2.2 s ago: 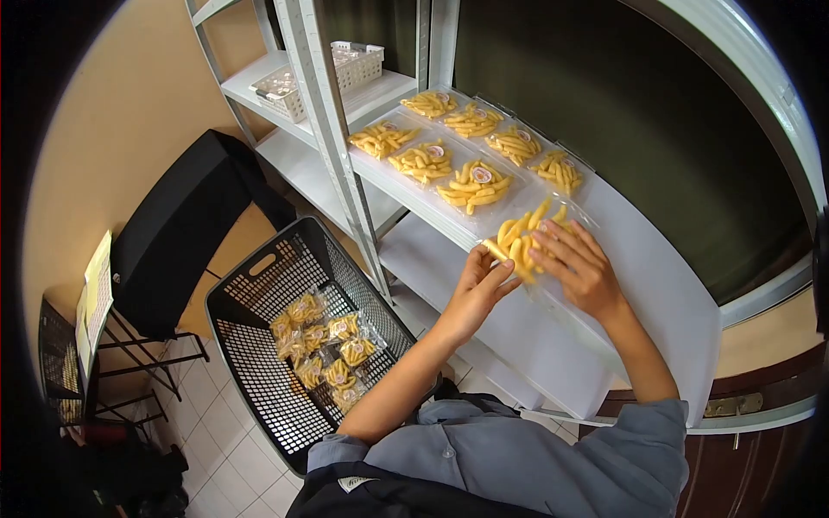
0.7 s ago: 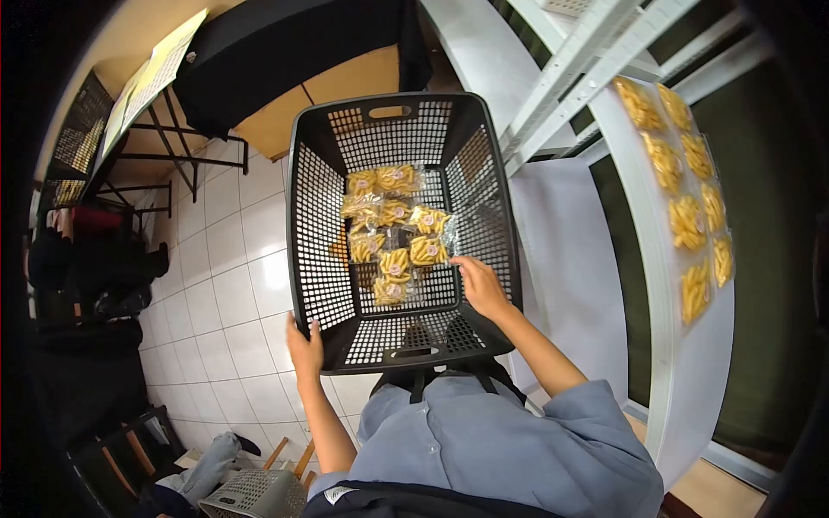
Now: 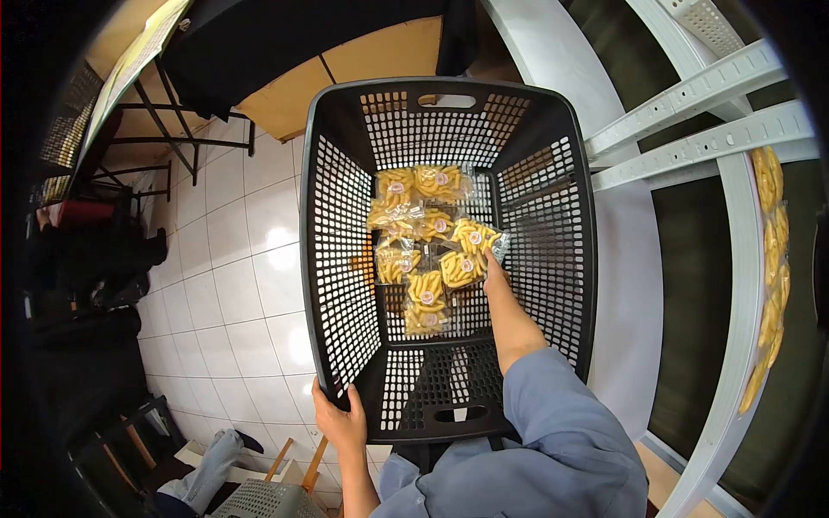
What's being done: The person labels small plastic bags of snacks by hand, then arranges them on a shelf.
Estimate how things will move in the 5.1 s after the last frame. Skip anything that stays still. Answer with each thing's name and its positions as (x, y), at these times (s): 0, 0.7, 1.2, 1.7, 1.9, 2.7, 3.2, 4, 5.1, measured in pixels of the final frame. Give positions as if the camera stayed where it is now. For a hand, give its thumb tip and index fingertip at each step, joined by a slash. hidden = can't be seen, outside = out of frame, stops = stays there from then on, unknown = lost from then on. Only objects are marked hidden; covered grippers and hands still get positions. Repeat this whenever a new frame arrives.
clear bag of yellow snack sticks: (461, 268) (507, 285) (694, 467) (745, 434) (737, 425) (762, 383) stops
clear bag of yellow snack sticks: (477, 238) (485, 259) (711, 457) (735, 460) (735, 459) (742, 438) (746, 424) (738, 425) (738, 425)
left hand: (348, 387)/(320, 377) (361, 388)/(292, 363) (697, 482)/(726, 446) (736, 476)/(758, 444) (739, 469)/(761, 449) unknown
right hand: (487, 247)/(495, 271) (539, 274)/(545, 264) (741, 483)/(750, 472) (764, 440)/(764, 436) (754, 434)/(758, 434) (768, 395)/(772, 381) (771, 391)/(776, 377) (730, 292)/(724, 276) (453, 324)/(463, 322)

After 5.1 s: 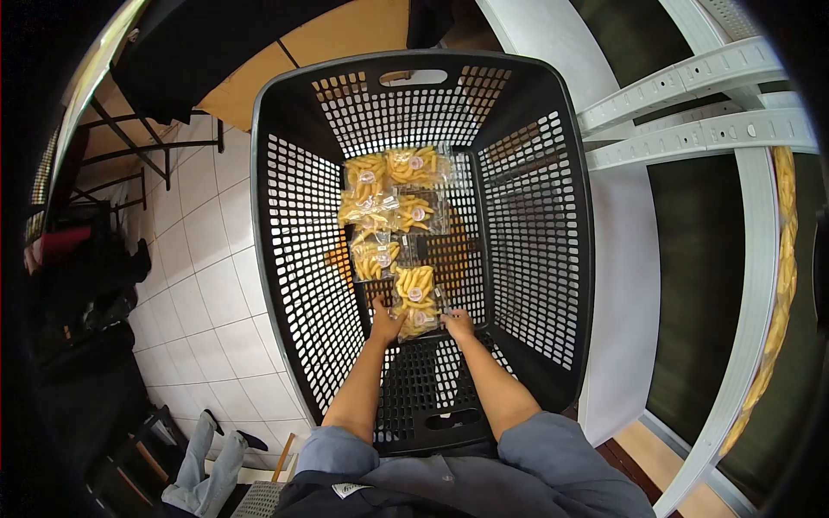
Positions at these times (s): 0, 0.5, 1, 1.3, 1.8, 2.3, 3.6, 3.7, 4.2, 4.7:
clear bag of yellow snack sticks: (420, 320) (438, 284) (729, 437) (753, 482) (745, 390) (761, 442) (761, 442) (761, 442) (761, 442) (760, 426)
clear bag of yellow snack sticks: (413, 285) (414, 248) (606, 409) (702, 439) (714, 451) (746, 470) (718, 462) stops
left hand: (404, 314)/(382, 296) (415, 291)/(405, 271) (594, 469)/(584, 426) (675, 487)/(686, 447) (693, 494)/(711, 454) (719, 508)/(734, 491) (708, 508)/(730, 496) (719, 488)/(741, 475) (713, 489)/(744, 464) (711, 498)/(744, 473)
right hand: (440, 317)/(450, 313) (467, 279)/(458, 277) (725, 448)/(750, 405) unknown

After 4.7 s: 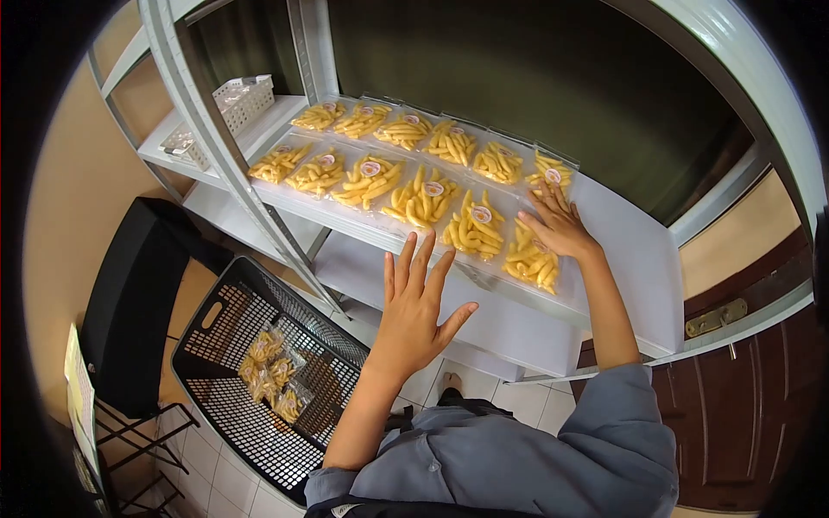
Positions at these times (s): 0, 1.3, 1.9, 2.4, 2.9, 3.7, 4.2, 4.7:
clear bag of yellow snack sticks: (288, 405) (288, 405) (290, 404) (283, 401) (281, 406) (525, 292) (598, 209) (585, 201)
clear bag of yellow snack sticks: hidden hidden hidden hidden hidden (441, 308) (480, 277) (509, 255)
left hand: (472, 305)/(452, 249) (288, 439)/(275, 434) (302, 439)/(294, 434) (283, 438)/(272, 435) (261, 411)/(272, 366) (489, 321)/(466, 265) (500, 273)/(500, 253) (542, 248)/(526, 219)
right hand: (523, 216)/(534, 192) (282, 395)/(294, 397) (302, 398)/(309, 397) (293, 395)/(296, 393) (272, 365)/(262, 358) (539, 317)/(582, 241) (603, 208)/(618, 191) (597, 215)/(596, 188)

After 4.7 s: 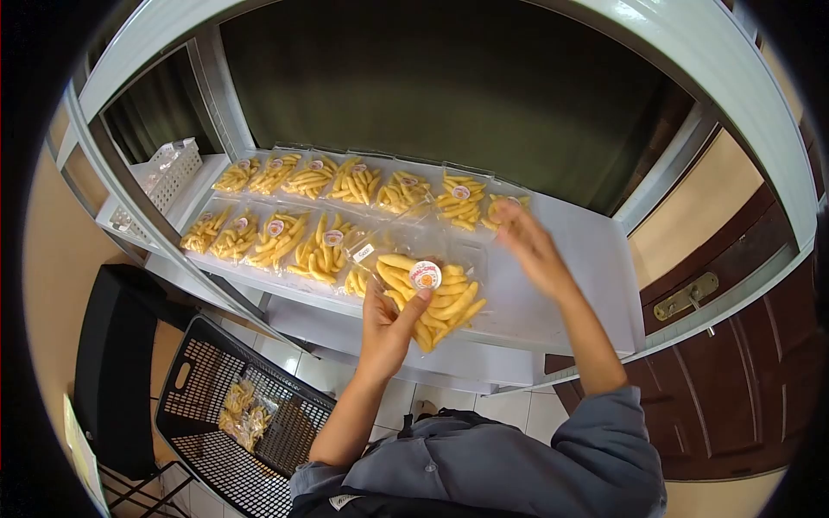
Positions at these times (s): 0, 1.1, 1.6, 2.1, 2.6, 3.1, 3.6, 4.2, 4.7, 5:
clear bag of yellow snack sticks: (421, 290) (508, 290) stops
clear bag of yellow snack sticks: (251, 434) (251, 434) (251, 434) (254, 434) (236, 460) (298, 461) (443, 406) (556, 221) (556, 228) (556, 228)
clear bag of yellow snack sticks: hidden hidden hidden hidden hidden hidden (408, 431) (453, 392) (520, 341) (583, 295)
left hand: (424, 291)/(406, 261) (200, 475)/(188, 473) (247, 509)/(230, 512) (253, 509)/(241, 514) (250, 507)/(225, 515) (308, 478)/(288, 456) (402, 441)/(398, 417) (458, 416)/(446, 388) (522, 368)/(500, 329) (428, 390)/(393, 360)
right hand: (498, 235)/(498, 202) (371, 349)/(374, 326) (257, 429)/(254, 417) (247, 427)/(260, 412) (238, 452)/(235, 449) (278, 456)/(270, 449) (477, 427)/(469, 396) (572, 220)/(577, 221) (558, 380)/(568, 327) (593, 306)/(605, 280)

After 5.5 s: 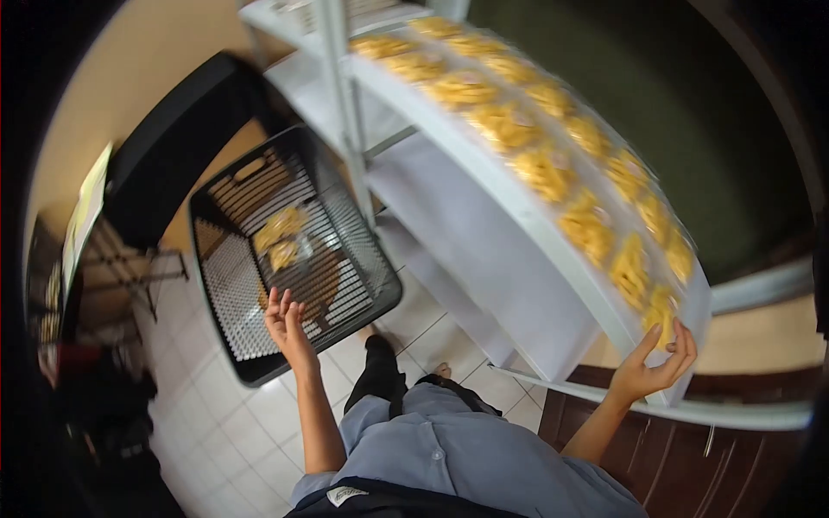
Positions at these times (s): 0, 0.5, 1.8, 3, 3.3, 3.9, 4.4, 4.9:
clear bag of yellow snack sticks: (263, 238) (263, 238) (260, 224) (509, 318) (715, 359) (692, 288) (699, 284) (726, 324)
clear bag of yellow snack sticks: (285, 254) (285, 254) (294, 268) (424, 254) (549, 326) (544, 320) (586, 320) (666, 337)
clear bag of yellow snack sticks: hidden hidden hidden hidden (522, 276) (513, 279) (566, 280) (637, 293)
left hand: (289, 305)/(279, 300) (260, 275)/(255, 274) (297, 272)/(292, 274) (378, 343)/(418, 284) (490, 348)/(511, 295) (494, 348)/(503, 293) (551, 332)/(549, 289) (634, 344)/(613, 297)
right hand: (661, 326)/(678, 320) (296, 229)/(292, 226) (266, 219)/(270, 219) (542, 345)/(541, 312) (739, 362)/(733, 345) (719, 266)/(721, 281) (697, 267)/(705, 269) (669, 365)/(676, 350)

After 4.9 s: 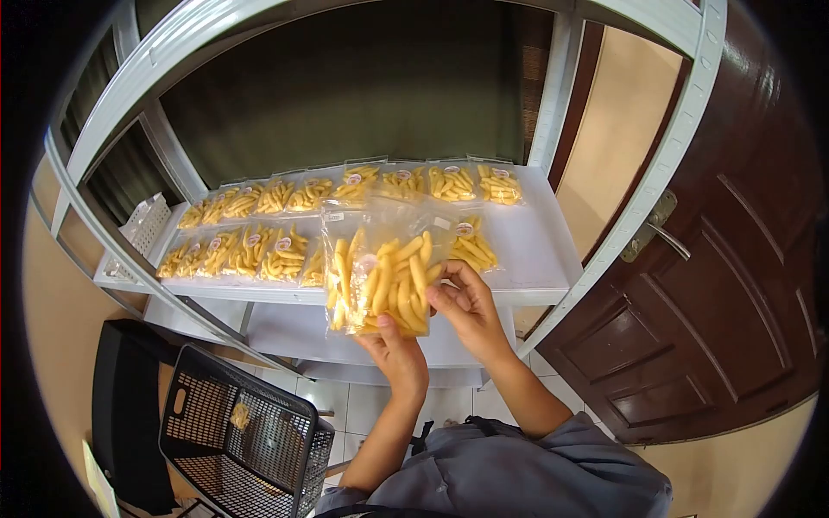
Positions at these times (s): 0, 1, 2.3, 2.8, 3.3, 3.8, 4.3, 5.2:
clear bag of yellow snack sticks: (403, 278) (522, 250) (510, 255) (512, 243) (513, 251) (513, 251) (513, 251) hidden
clear bag of yellow snack sticks: (351, 278) (329, 292) (430, 188) (524, 177) (525, 186) (524, 187) hidden hidden
left hand: (378, 314)/(352, 296) (352, 325)/(315, 307) (440, 228)/(423, 203) (539, 309)/(527, 256) (510, 205)/(504, 175) (505, 211)/(490, 183) (286, 320)/(251, 253) outside
right hand: (427, 293)/(432, 273) (465, 244)/(479, 218) (440, 193)/(468, 153) (538, 165)/(548, 173) (522, 182)/(529, 176) (514, 182)/(524, 177) (262, 247)/(264, 232) (246, 408)/(255, 396)

